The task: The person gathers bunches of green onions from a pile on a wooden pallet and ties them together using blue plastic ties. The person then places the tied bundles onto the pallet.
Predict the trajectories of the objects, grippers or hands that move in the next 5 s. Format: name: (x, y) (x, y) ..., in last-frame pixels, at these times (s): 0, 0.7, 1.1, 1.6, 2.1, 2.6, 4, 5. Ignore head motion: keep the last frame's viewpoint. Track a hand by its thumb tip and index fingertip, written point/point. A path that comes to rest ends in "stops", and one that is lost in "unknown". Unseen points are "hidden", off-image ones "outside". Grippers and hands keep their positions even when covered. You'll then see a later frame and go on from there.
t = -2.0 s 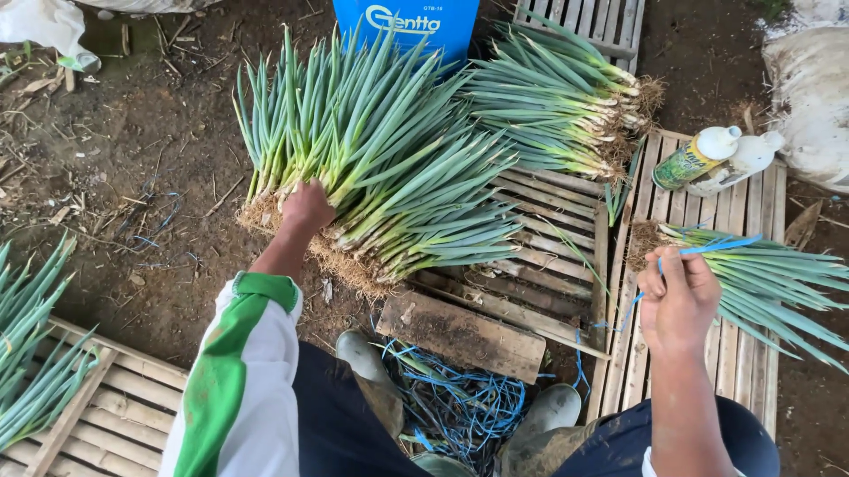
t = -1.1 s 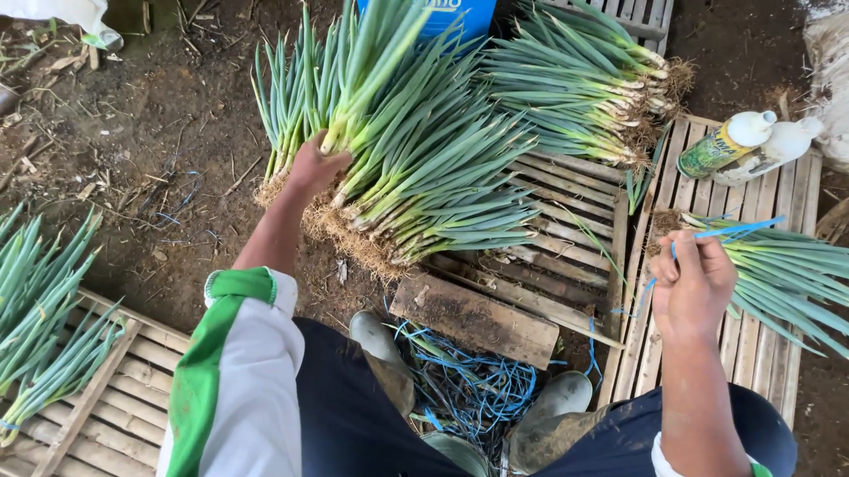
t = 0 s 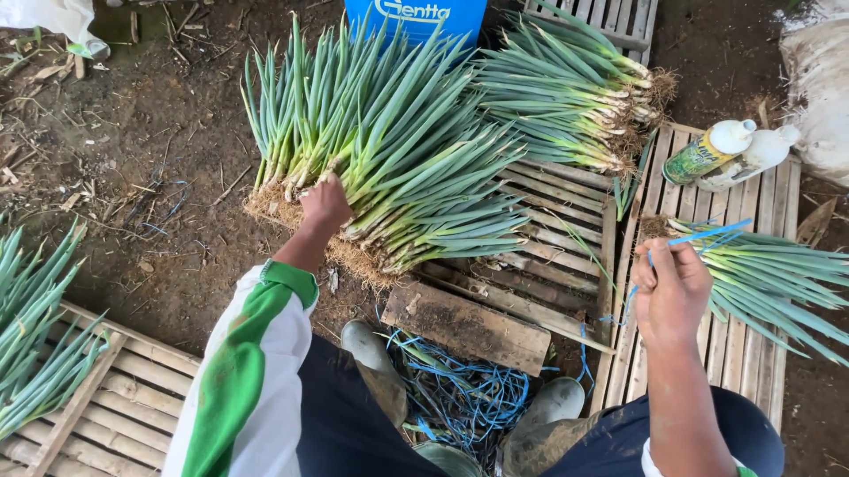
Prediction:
bunch of green onions: (365, 135) (370, 133) (370, 124) (366, 106) (550, 209) (540, 193) (569, 236) (587, 230)
blue plastic tie: (673, 241) (674, 241) (669, 239) (539, 268) (628, 355) (572, 319) (473, 286) (484, 271)
left hand: (334, 208)/(334, 185) (334, 202)/(339, 167) (341, 195)/(324, 163) (396, 206)/(344, 175) (538, 328)/(535, 271) (515, 303)/(506, 253) (507, 336)/(504, 289) (524, 334)/(503, 274)
right hand: (656, 242)/(653, 257) (658, 244)/(658, 257) (652, 240)/(646, 249) (538, 288)/(532, 288) (533, 284)/(523, 285) (564, 270)/(570, 281) (505, 293)/(499, 282) (519, 279)/(528, 276)

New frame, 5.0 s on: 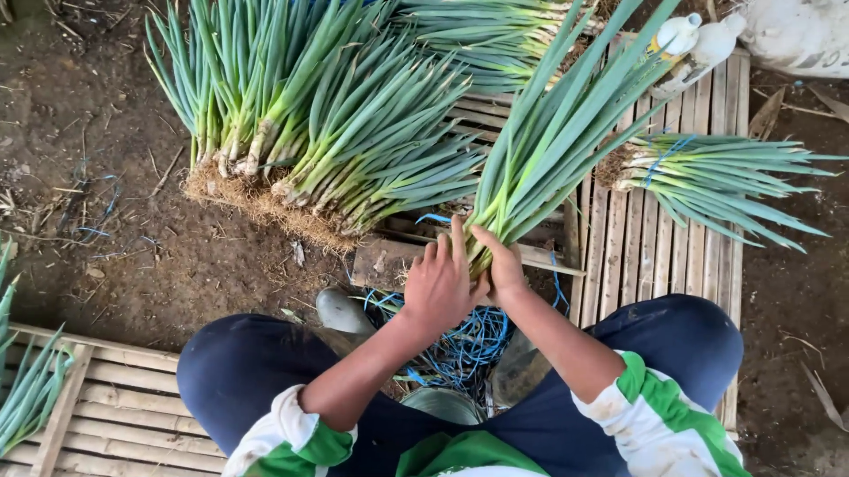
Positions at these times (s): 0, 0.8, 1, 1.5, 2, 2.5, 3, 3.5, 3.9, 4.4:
bunch of green onions: (533, 159) (517, 159) (525, 162) (504, 152) (453, 152) (534, 160) (468, 146) (527, 158) (536, 165) (524, 159)
blue plastic tie: (438, 220) (453, 209) (462, 220) (450, 227) (474, 283) (549, 274) (503, 276) (450, 242) (454, 219) (441, 235)
left hand: (483, 275)/(455, 219) (489, 296)/(467, 262) (490, 296)/(468, 256) (493, 289)/(477, 285) (481, 267)/(473, 269) (507, 297)/(477, 275) (480, 267)/(476, 266) (487, 290)/(475, 285) (497, 292)/(473, 259) (487, 289)/(464, 212)
right hand: (472, 221)/(484, 217) (478, 228)/(492, 206) (476, 223)/(496, 206) (469, 227)/(486, 212) (473, 233)/(453, 228) (473, 234)/(485, 225) (491, 215)/(476, 218) (458, 226)/(458, 230) (480, 229)/(469, 226) (479, 235)/(469, 232)

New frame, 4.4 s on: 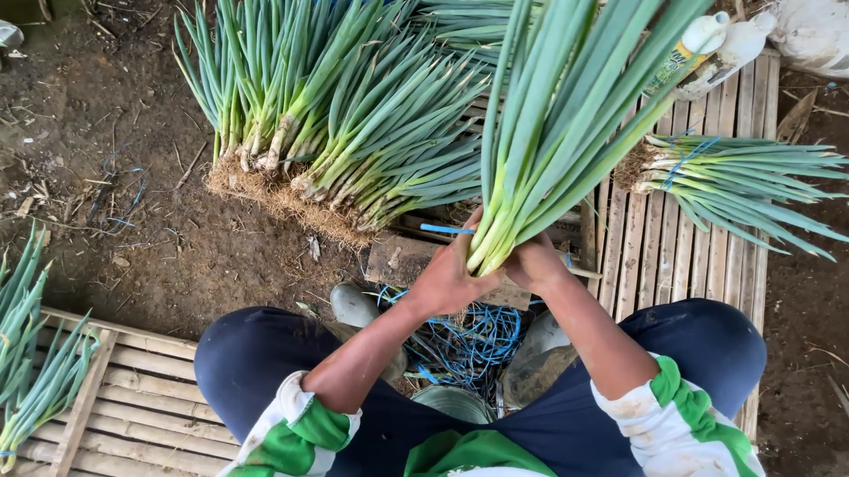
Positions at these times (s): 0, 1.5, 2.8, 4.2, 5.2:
bunch of green onions: (544, 156) (544, 157) (507, 146) (464, 219) (464, 231)
blue plastic tie: (458, 231) (452, 224) (456, 222) (450, 276) (440, 282)
left hand: (503, 283)/(482, 207) (504, 286)/(481, 197) (483, 260)/(469, 243) (468, 293)/(450, 294) (426, 286)/(425, 288)
right hand: (495, 232)/(485, 229) (513, 268)/(506, 260) (498, 262)/(494, 266) (465, 275)/(453, 268) (453, 282)/(454, 275)

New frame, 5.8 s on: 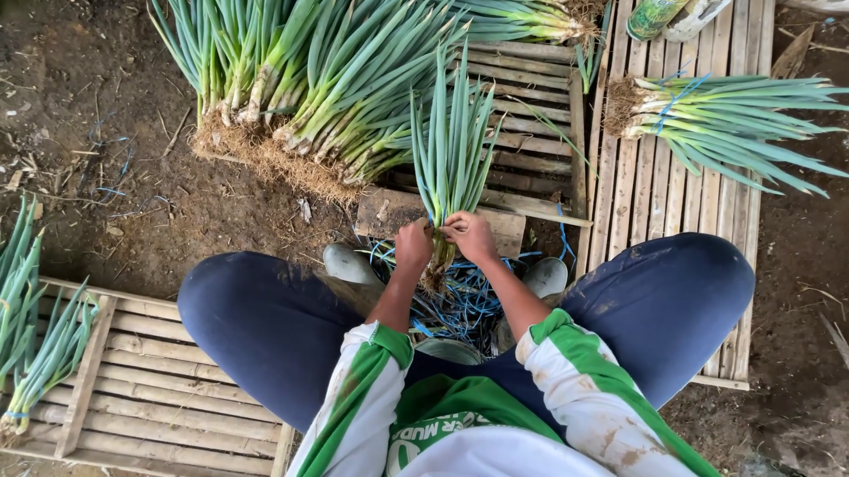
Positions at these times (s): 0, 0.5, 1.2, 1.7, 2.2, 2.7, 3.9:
left hand: (431, 229)/(429, 232) (433, 232)/(439, 231) (428, 237)/(440, 224) (442, 233)/(445, 232) (444, 231)/(447, 235) (447, 234)/(450, 236) (441, 239)/(440, 241)
right hand: (441, 228)/(442, 221) (440, 232)/(433, 227) (445, 230)/(444, 231) (451, 223)/(448, 221) (452, 236)/(456, 230) (455, 234)/(451, 232) (458, 232)/(459, 237)

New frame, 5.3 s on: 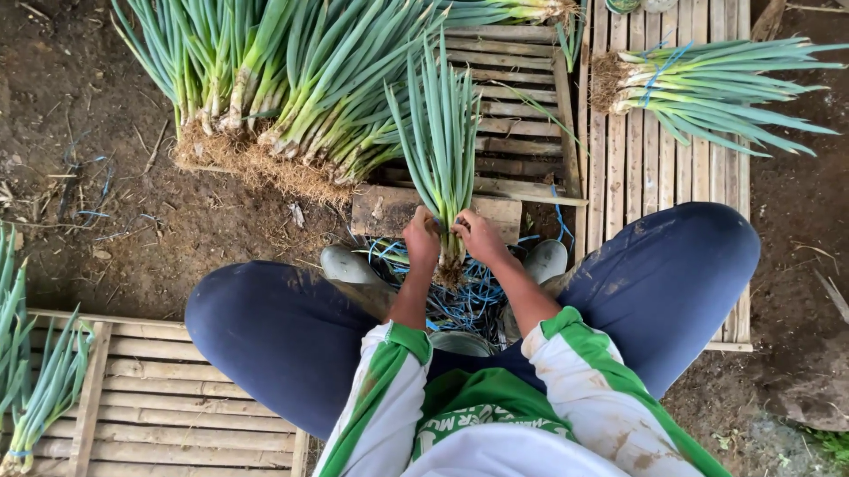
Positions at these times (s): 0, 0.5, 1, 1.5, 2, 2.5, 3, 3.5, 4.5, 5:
left hand: (427, 222)/(432, 224) (437, 221)/(440, 227) (444, 224)/(446, 231) (444, 233)/(447, 241) (445, 236)/(447, 242) (452, 228)/(444, 234) (446, 227)/(445, 222) (443, 227)/(448, 224) (443, 232)/(443, 234) (445, 234)/(443, 234)

